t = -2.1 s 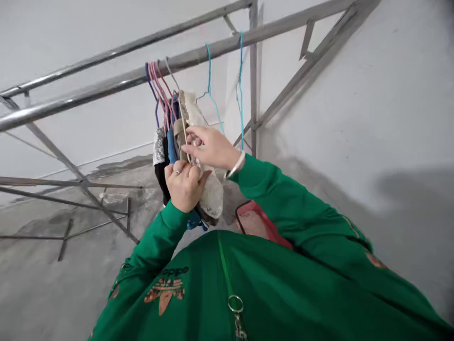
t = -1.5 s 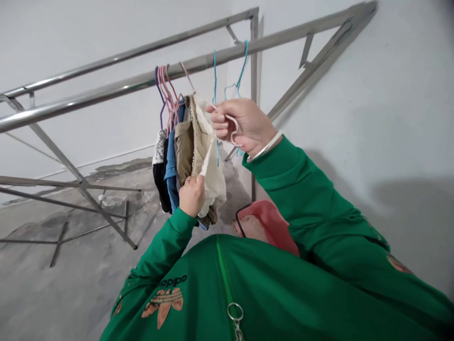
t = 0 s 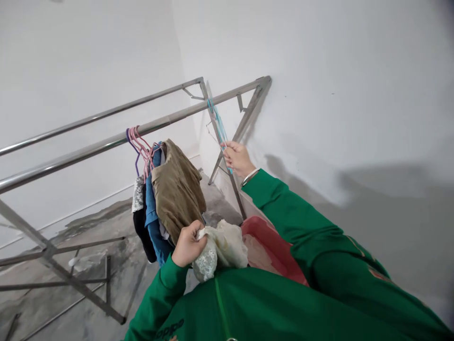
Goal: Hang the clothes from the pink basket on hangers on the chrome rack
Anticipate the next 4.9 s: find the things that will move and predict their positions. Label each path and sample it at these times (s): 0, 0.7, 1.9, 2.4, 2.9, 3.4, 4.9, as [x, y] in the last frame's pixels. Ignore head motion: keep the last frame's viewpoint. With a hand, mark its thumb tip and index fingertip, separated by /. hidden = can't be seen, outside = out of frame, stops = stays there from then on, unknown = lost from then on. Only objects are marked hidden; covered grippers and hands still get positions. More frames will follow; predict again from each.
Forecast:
cream lace garment: [221, 248] [221, 247] [286, 231] hidden hidden hidden hidden
khaki garment: [177, 189] [177, 189] [177, 189] [177, 189] [191, 197] [182, 190] [183, 204]
pale pink wire hanger: [216, 137] [232, 127] [233, 139] stops
dark pink hanger: [149, 148] [149, 148] [149, 148] [149, 148] [156, 148] [158, 160] [159, 175]
left hand: [203, 237]/[201, 238] [211, 237]/[209, 239] [240, 239]/[246, 228] [174, 210]/[164, 193] [192, 185]/[180, 177] [187, 201]/[180, 217] [178, 223]/[184, 225]
right hand: [224, 152]/[221, 146] [250, 128]/[245, 126] [293, 229]/[298, 225] [234, 232]/[229, 216] [200, 208]/[193, 200] [204, 222]/[197, 219] [151, 183]/[150, 182]

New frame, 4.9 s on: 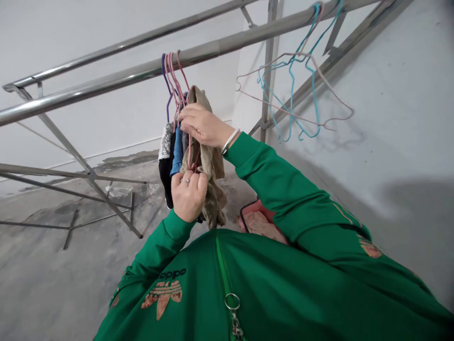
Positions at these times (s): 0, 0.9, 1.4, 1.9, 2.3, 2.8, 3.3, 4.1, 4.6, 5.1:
khaki garment: [207, 161] [237, 181] [343, 216] [288, 230] stops
light grey garment: [189, 138] [189, 138] [189, 138] [189, 138] [189, 138] [189, 138] [203, 153] [203, 156] stops
dark pink hanger: [189, 123] [199, 119] [199, 119] [199, 119] [188, 121] [246, 94] [282, 86] [282, 82] [280, 78] [287, 84]
left hand: [199, 178]/[204, 182] [248, 208]/[245, 205] [236, 221]/[237, 219] [206, 207]/[212, 205] [204, 183]/[206, 173] [201, 179]/[198, 164] [207, 170]/[194, 149] [207, 174]/[203, 156] [208, 173]/[204, 156] [212, 175]/[204, 153]
right hand: [178, 130]/[177, 131] [248, 186]/[243, 192] [356, 208]/[345, 206] [264, 197]/[261, 193] [187, 128]/[193, 118] [247, 103]/[249, 98] [279, 92]/[281, 90] [301, 84]/[295, 90] [278, 97]/[284, 96] [304, 86]/[303, 82]

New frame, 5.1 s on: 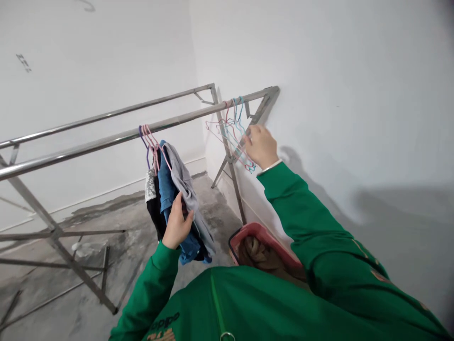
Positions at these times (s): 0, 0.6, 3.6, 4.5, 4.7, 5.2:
light grey garment: [186, 194] [189, 201] [268, 242] [239, 251] stops
blue garment: [169, 194] [169, 194] [169, 194] [169, 194] [177, 198] [178, 198]
pink plastic hanger: [160, 152] [160, 152] [160, 152] [170, 161] [183, 159] [229, 141]
left hand: [192, 211]/[182, 191] [187, 191]/[174, 180] [255, 251]/[252, 246] [185, 205]/[174, 188] [182, 200]/[170, 185] [180, 189]/[176, 189]
right hand: [242, 139]/[241, 136] [193, 195]/[189, 192] [286, 243]/[289, 244] [182, 187]/[184, 193] [197, 174]/[197, 180] [240, 159]/[239, 164]

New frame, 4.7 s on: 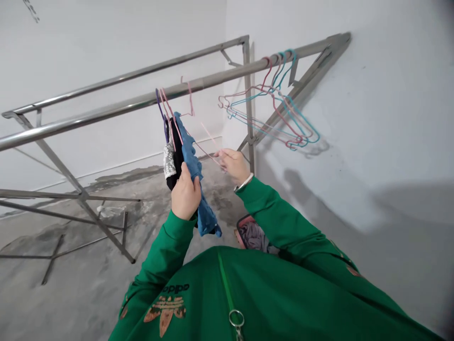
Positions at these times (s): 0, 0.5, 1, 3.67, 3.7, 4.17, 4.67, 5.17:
blue garment: [195, 175] [196, 176] [197, 177] [291, 225] [293, 225] [254, 222] stops
black garment: [177, 152] [177, 152] [177, 152] [177, 152] [177, 152] [177, 152] [177, 152] [193, 168]
pink plastic hanger: [202, 133] [258, 114] [261, 124] stops
pink plastic hanger: [174, 121] [174, 121] [176, 150] [178, 150] [178, 150] [178, 150] [211, 135] [251, 116]
left hand: [198, 178]/[186, 162] [196, 167]/[191, 166] [183, 200]/[186, 204] unknown
right hand: [217, 151]/[215, 159] [268, 137]/[266, 143] [249, 164]/[257, 145] unknown

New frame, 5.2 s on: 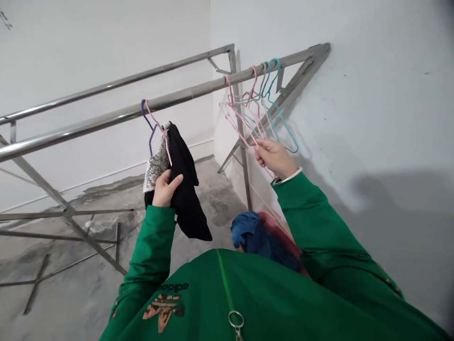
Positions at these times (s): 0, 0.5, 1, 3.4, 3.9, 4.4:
black garment: [186, 185] [182, 181] [195, 206] [248, 255] stops
black top with white lace collar: [154, 175] [154, 175] [154, 175] [180, 202] [163, 183] [160, 192]
pink plastic hanger: [241, 123] [234, 131] stops
light pink plastic hanger: [164, 137] [163, 152] [186, 160] stops
purple hanger: [151, 133] [151, 133] [151, 133] [163, 135] [162, 157] [163, 156]
left hand: [182, 175]/[179, 172] [172, 200]/[170, 207] [199, 239]/[196, 237] [181, 179]/[170, 166] [175, 211]/[178, 211] [187, 208]/[191, 210]
right hand: [255, 148]/[251, 146] [243, 193]/[241, 177] [193, 218]/[185, 198] [158, 138]/[163, 138] [152, 140]/[155, 144] [152, 138]/[154, 142]

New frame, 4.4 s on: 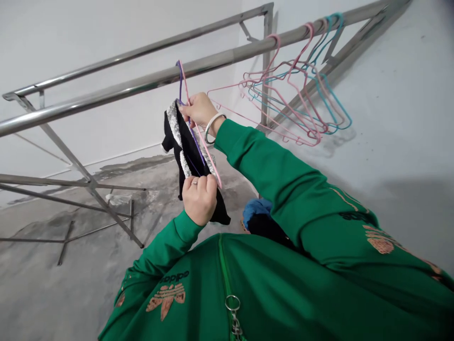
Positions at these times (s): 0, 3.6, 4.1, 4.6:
black top with white lace collar: [192, 161] outside outside [300, 220]
purple hanger: [190, 128] [261, 120] stops
right hand: [179, 109]/[182, 113] outside outside [288, 238]/[287, 221]

